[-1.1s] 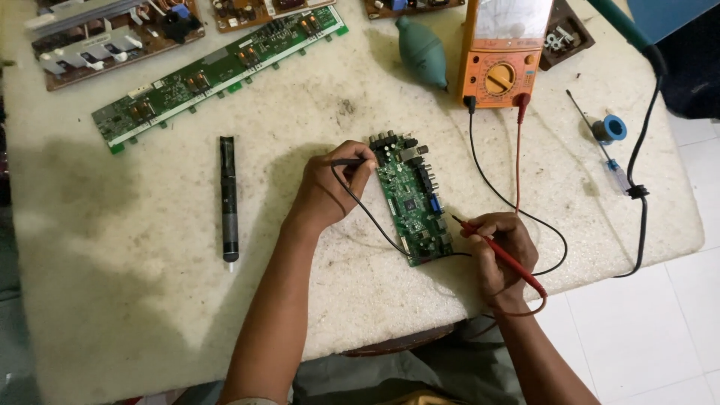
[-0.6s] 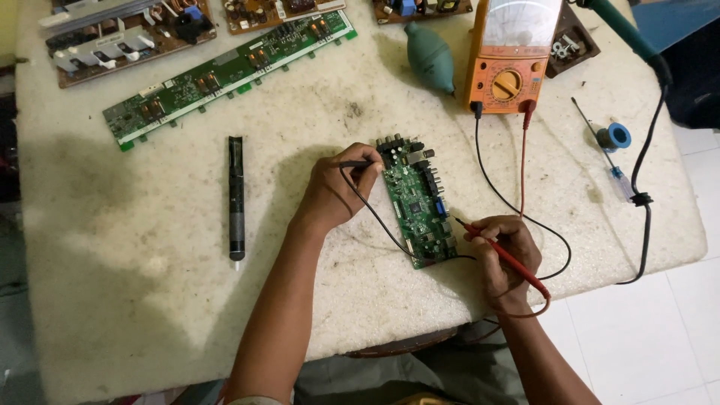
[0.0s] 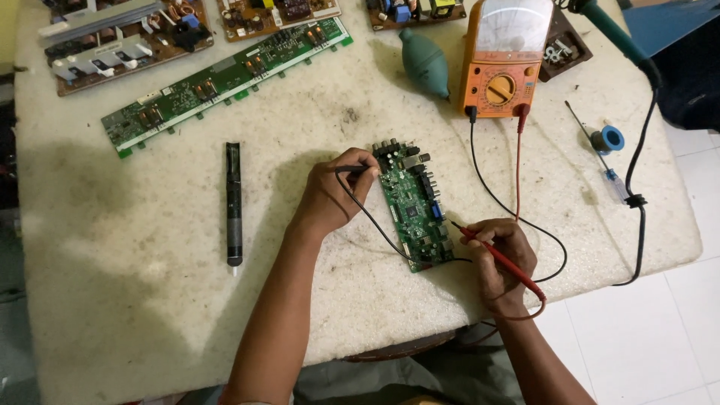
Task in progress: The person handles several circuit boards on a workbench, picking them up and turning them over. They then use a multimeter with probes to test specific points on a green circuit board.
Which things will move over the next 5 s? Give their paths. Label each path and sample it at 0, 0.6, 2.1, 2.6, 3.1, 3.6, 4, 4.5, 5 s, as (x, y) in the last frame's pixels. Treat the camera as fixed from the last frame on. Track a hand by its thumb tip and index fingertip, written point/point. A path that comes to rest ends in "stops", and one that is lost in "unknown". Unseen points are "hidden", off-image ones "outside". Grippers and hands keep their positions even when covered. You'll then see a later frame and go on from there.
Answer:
red multimeter probe: (497, 256) (495, 255) (496, 255) (470, 264) (459, 258) stops
right hand: (471, 239)/(482, 238) (470, 239)/(482, 238) (470, 239)/(479, 239) (434, 244)/(443, 244) (428, 242)/(436, 241) stops

